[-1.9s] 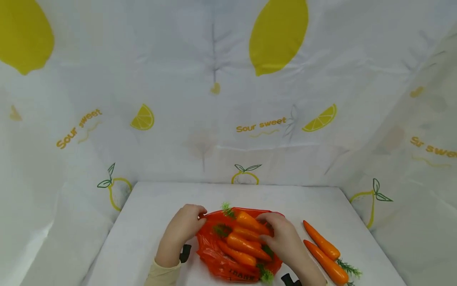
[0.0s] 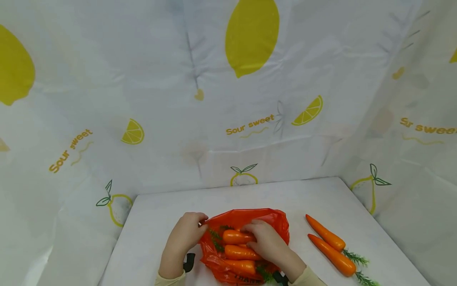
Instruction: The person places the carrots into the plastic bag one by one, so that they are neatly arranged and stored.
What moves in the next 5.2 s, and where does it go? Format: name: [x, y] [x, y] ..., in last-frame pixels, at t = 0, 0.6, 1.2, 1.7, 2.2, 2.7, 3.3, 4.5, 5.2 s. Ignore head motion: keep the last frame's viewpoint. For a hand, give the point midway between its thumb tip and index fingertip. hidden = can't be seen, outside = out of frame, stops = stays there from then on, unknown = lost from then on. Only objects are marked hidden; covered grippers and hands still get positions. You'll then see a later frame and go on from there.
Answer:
orange carrot with green top: [327, 234] [327, 234] [327, 234] [327, 234] [327, 234] [327, 234] [322, 230] [325, 227] [321, 219]
right hand: [248, 240] [251, 234] [285, 219] [320, 217] [331, 223] [332, 228] [332, 233] [335, 235] [333, 227]

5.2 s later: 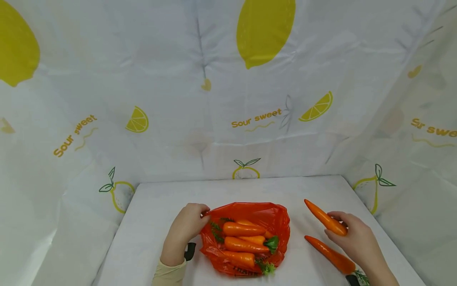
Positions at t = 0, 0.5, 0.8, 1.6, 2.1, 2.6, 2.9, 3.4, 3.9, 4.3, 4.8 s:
orange carrot with green top: [327, 220] [321, 212] [313, 209] [280, 207] [263, 210] [251, 216] [245, 221] [237, 226] [233, 233] stops
right hand: [334, 225] [327, 218] [320, 216] [288, 212] [271, 215] [258, 221] [252, 226] [245, 231] [240, 238] [238, 240] [237, 240]

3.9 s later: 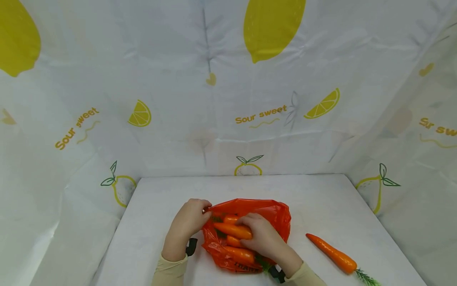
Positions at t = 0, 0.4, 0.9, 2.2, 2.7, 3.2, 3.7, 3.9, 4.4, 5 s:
orange carrot with green top: [334, 254] [334, 254] [334, 254] [334, 254] [334, 254] [334, 254] [334, 254] [334, 254] [334, 254] [325, 247]
right hand: [242, 235] [240, 237] [239, 237] [257, 223] [277, 217] [297, 219] [315, 226] [319, 227] [323, 234] [324, 241]

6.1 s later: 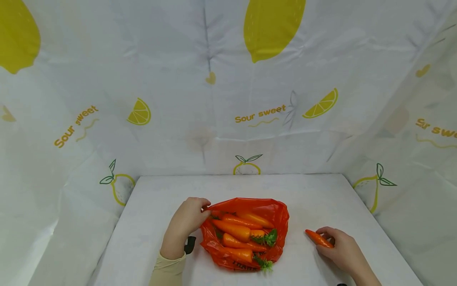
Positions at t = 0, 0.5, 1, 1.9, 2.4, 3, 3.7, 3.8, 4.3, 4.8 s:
orange carrot with green top: [323, 241] [324, 235] [314, 223] [289, 210] [266, 206] [243, 210] [234, 216] [234, 216] [232, 217] hidden
right hand: [322, 242] [322, 234] [313, 221] [290, 208] [268, 206] [249, 213] [239, 219] stops

